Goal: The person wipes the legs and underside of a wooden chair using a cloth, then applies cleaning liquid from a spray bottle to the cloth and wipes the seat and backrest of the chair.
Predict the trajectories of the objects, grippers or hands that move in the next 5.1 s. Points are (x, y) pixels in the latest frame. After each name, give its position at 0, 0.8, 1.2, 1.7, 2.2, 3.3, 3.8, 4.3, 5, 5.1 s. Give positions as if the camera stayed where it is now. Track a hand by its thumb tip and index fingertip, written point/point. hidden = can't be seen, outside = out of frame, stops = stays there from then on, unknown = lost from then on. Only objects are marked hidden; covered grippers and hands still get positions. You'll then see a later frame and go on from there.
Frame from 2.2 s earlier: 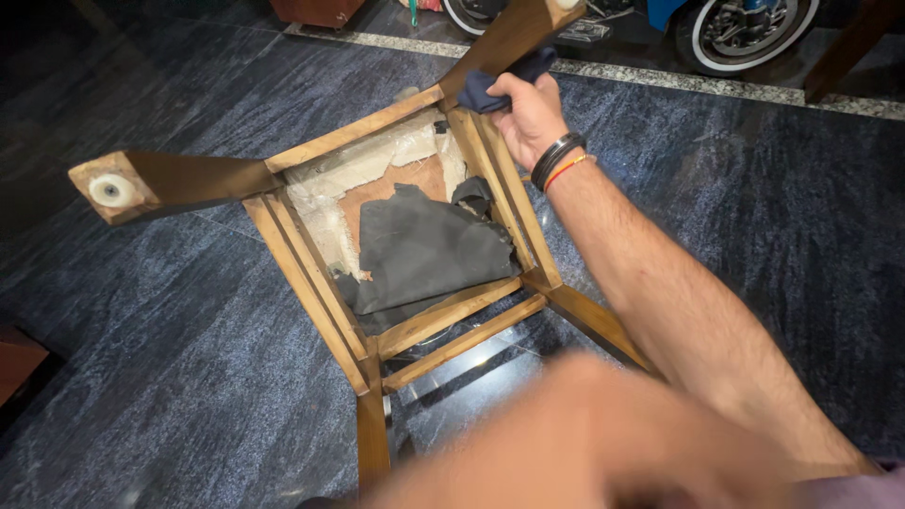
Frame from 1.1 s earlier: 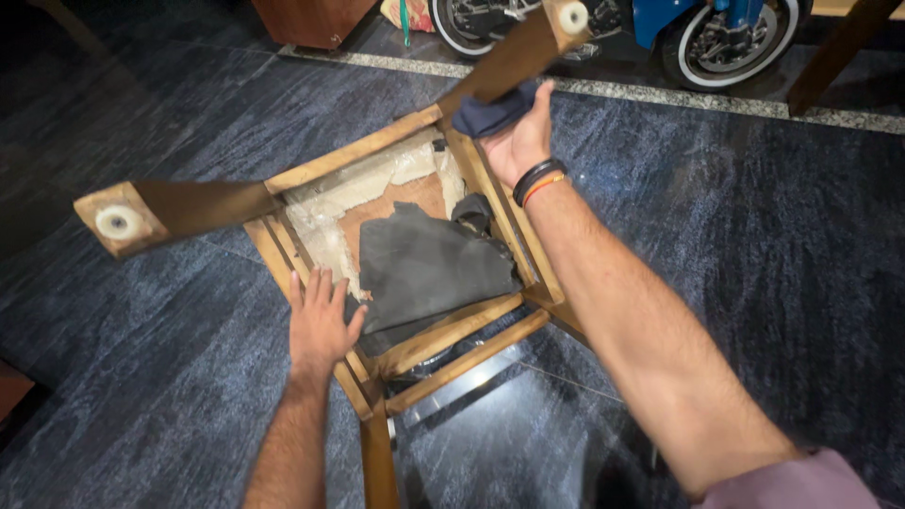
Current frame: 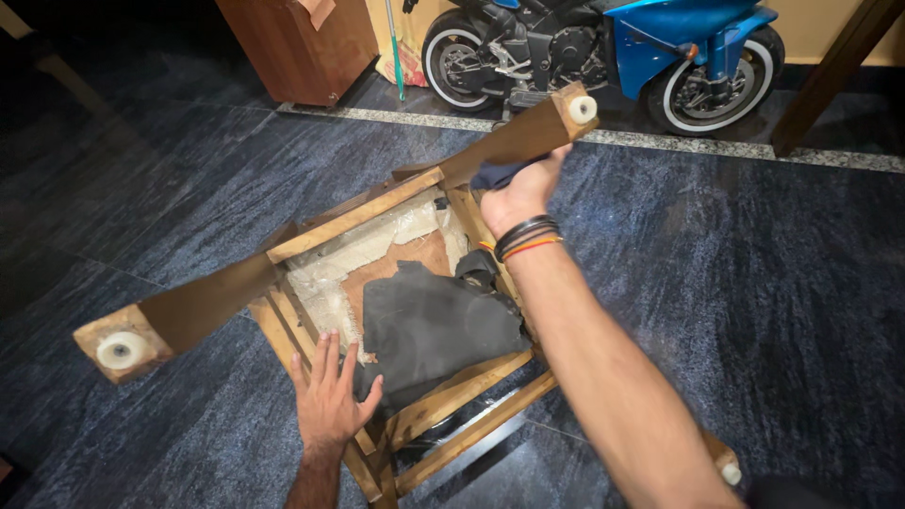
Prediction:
navy blue cloth: (502, 171) (527, 159) (538, 173) (611, 225) (495, 202) (518, 248) (543, 300) (498, 231) (560, 371) (553, 385)
right hand: (566, 140)/(529, 122) (575, 119)/(527, 104) (568, 114)/(526, 106) (657, 208)/(624, 187) (509, 180)/(505, 180) (521, 232)/(520, 229) (556, 276)/(555, 283) (515, 255)/(482, 236) (561, 379)/(561, 371) (534, 373)/(530, 365)

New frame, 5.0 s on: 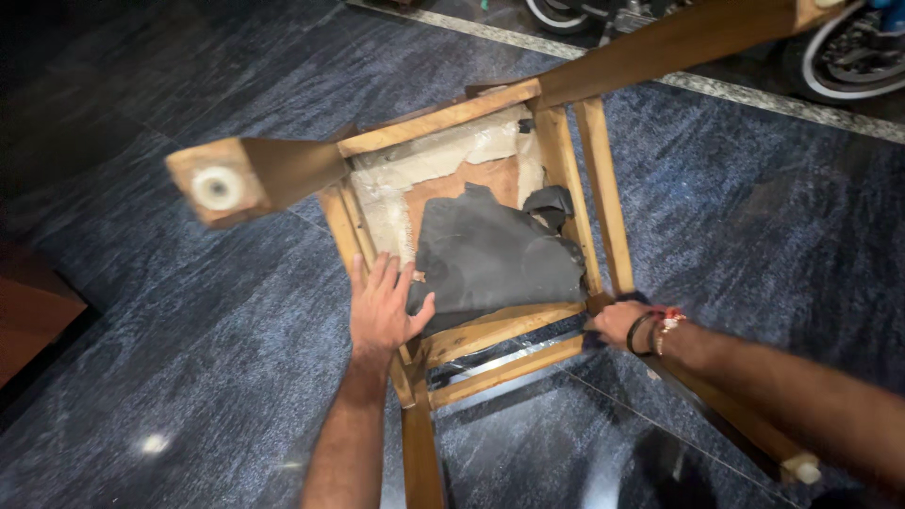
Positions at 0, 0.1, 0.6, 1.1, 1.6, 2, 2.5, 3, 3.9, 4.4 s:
navy blue cloth: (601, 325) (595, 337) (479, 289) (485, 337) (459, 333) (368, 289) (315, 243) (371, 322) (324, 247) (329, 251)
wooden chair with slotted backrest: (474, 238) (472, 240) (507, 259) (507, 259) (507, 259) (507, 259) (485, 265) (469, 263) (460, 237) (460, 229)
left hand: (430, 296)/(409, 262) (429, 297)/(408, 264) (449, 304)/(442, 285) (436, 323)/(479, 311) (476, 352)/(451, 333) (342, 278)/(346, 267) (292, 240)/(291, 241) (355, 323)/(357, 316) (342, 257)/(339, 265) (343, 248)/(339, 254)
right hand: (602, 333)/(601, 325) (577, 324)/(572, 315) (491, 281)/(493, 257) (500, 329)/(499, 299) (489, 370)/(470, 345) (624, 300)/(618, 280) (630, 266)/(647, 254) (610, 266)/(618, 261) (588, 302)/(620, 242) (594, 291)/(630, 243)

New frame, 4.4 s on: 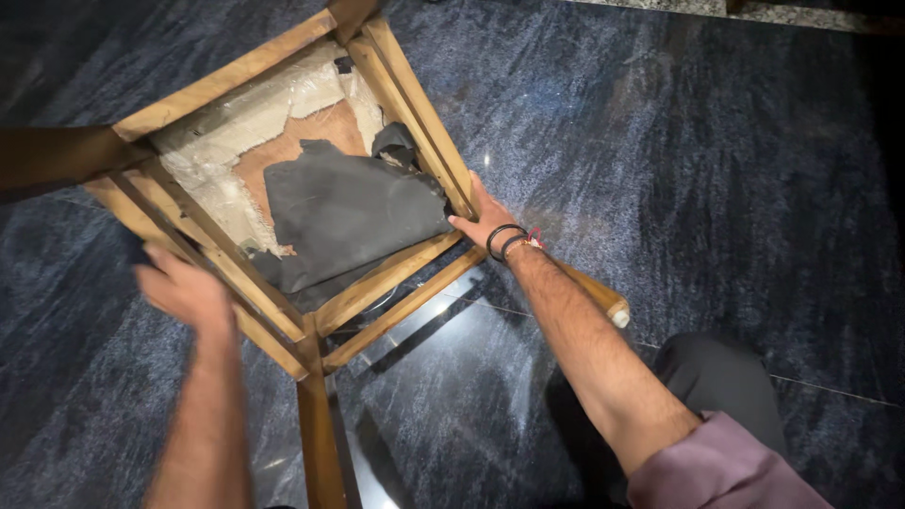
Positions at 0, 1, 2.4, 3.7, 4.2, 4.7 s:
navy blue cloth: (147, 257) (297, 373) hidden (542, 270) (600, 373) (633, 483)
wooden chair with slotted backrest: (314, 198) (321, 210) (323, 237) (383, 291) (387, 309) (398, 349)
left hand: (158, 250)/(167, 257) (311, 363)/(304, 379) (57, 175)/outside (307, 429)/(273, 425) outside outside
right hand: (453, 223)/(476, 169) (450, 229)/(470, 174) (325, 25)/(322, 10) (535, 301)/(561, 243) (593, 408)/(616, 349) outside/(650, 452)

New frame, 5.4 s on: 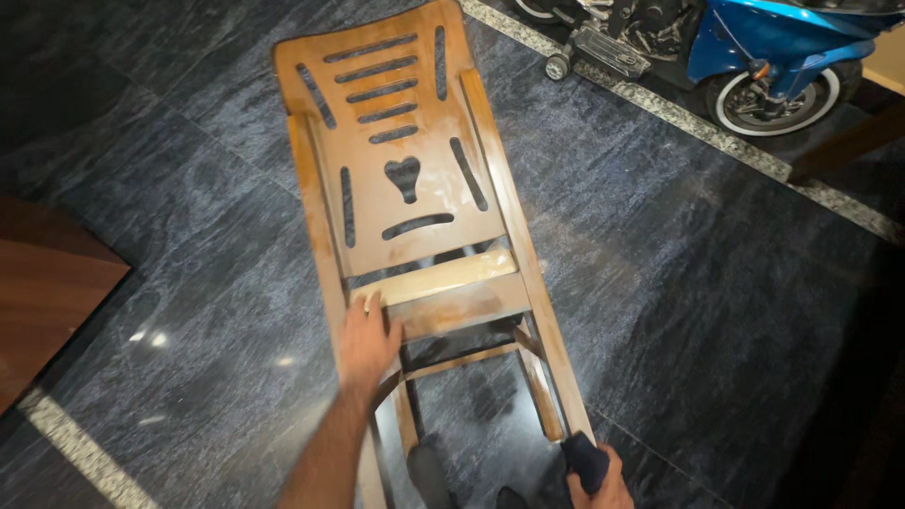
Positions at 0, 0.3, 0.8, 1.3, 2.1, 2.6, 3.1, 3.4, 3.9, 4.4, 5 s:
navy blue cloth: (585, 461) hidden hidden hidden hidden outside (692, 303) (691, 315) (763, 357) outside outside
wooden chair with slotted backrest: (436, 290) (447, 297) (438, 298) (436, 294) (446, 407) (450, 473) outside outside outside (442, 435) (702, 169)
left hand: (397, 325)/(375, 291) (437, 244)/(411, 211) (445, 240)/(419, 191) (443, 233)/(423, 190) (469, 421)/(456, 388) outside/(466, 495) outside/(463, 503) outside (60, 375)/(180, 358) (222, 100)/(309, 129) outside
right hand: (570, 471)/(602, 441) (573, 463)/(600, 434) (576, 463)/(598, 434) (575, 455)/(591, 429) (558, 508)/(569, 474) outside (683, 308)/(682, 267) (665, 321)/(677, 293) (727, 360)/(710, 338) outside/(886, 325) outside

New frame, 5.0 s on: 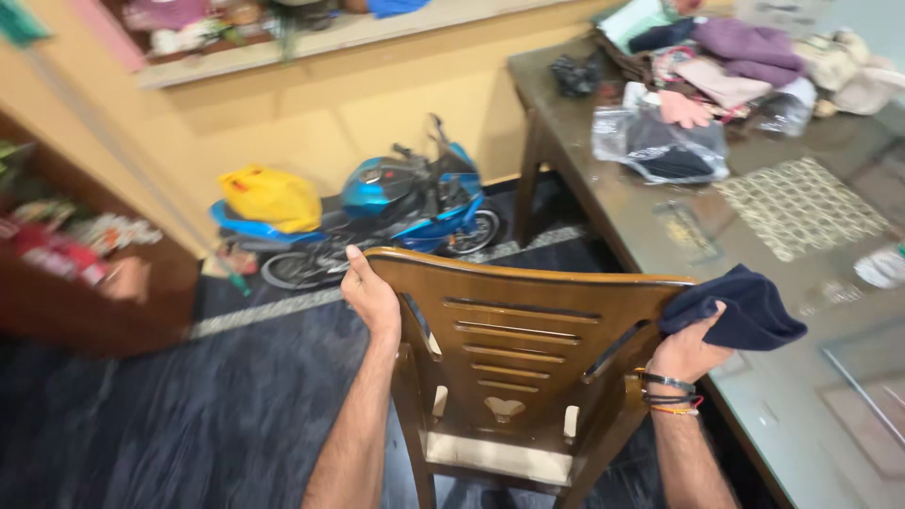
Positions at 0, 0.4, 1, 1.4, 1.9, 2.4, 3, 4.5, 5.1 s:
navy blue cloth: (738, 310) (730, 361) (727, 437) (690, 442) (696, 449) (681, 442) (671, 431) (681, 403) (678, 486)
wooden chair with slotted backrest: (503, 407) (488, 322) (489, 304) (498, 284) (507, 273) (507, 266) (520, 260) (551, 268) (523, 260)
left hand: (351, 250)/(382, 263) (408, 147)/(433, 172) (452, 110)/(469, 143) (466, 100)/(483, 129) (492, 86)/(509, 115) (508, 81)/(521, 115) (507, 86)/(524, 115) (513, 129)/(526, 149) (643, 412)/(649, 415)
right hand: (714, 304)/(723, 298) (713, 348)/(720, 345) (692, 427)/(707, 433) (661, 423)/(689, 439) (666, 427)/(689, 436) (647, 411)/(674, 439) (639, 398)/(665, 425) (648, 366)/(667, 380) (671, 466)/(702, 500)

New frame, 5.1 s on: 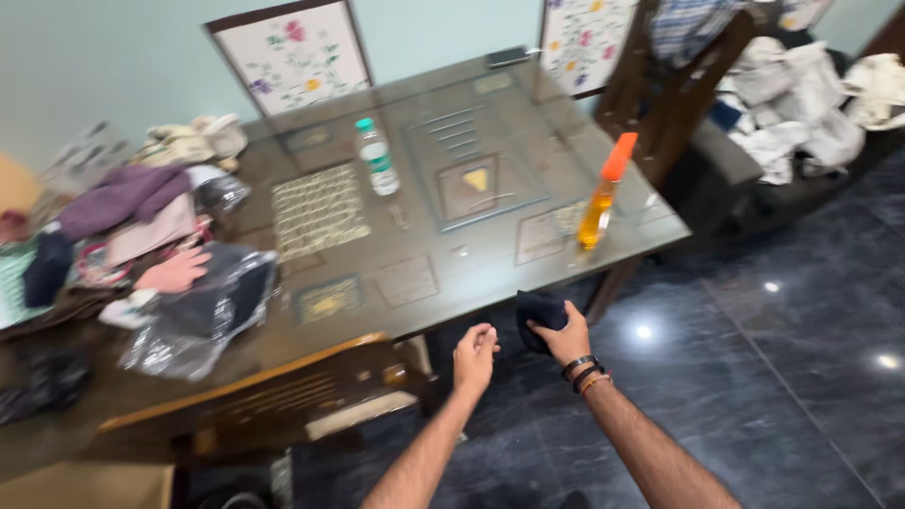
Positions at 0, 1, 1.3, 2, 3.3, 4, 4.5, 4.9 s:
navy blue cloth: (540, 318) (645, 215) (643, 173) (636, 149) (641, 165) (664, 180) (675, 194) (698, 174)
wooden chair with slotted backrest: (662, 110) (662, 110) (662, 110) (662, 110) (669, 122) (693, 174) (702, 174) (704, 162)
blue and white plaid shirt: (689, 25) (689, 25) (689, 25) (673, 26) (755, 79) stops
left hand: (492, 330)/(491, 326) (643, 209)/(640, 212) (640, 168)/(637, 173) (629, 142)/(624, 146) (637, 159)/(630, 163) (657, 173)/(654, 175) (668, 184)/(662, 187) (689, 164)/(681, 168)
right hand: (529, 319)/(546, 306) (659, 215)/(665, 197) (698, 107)/(694, 76) outside (732, 40)/(716, 36) (766, 110)/(762, 104) (781, 132)/(780, 128) (778, 114)/(773, 112)

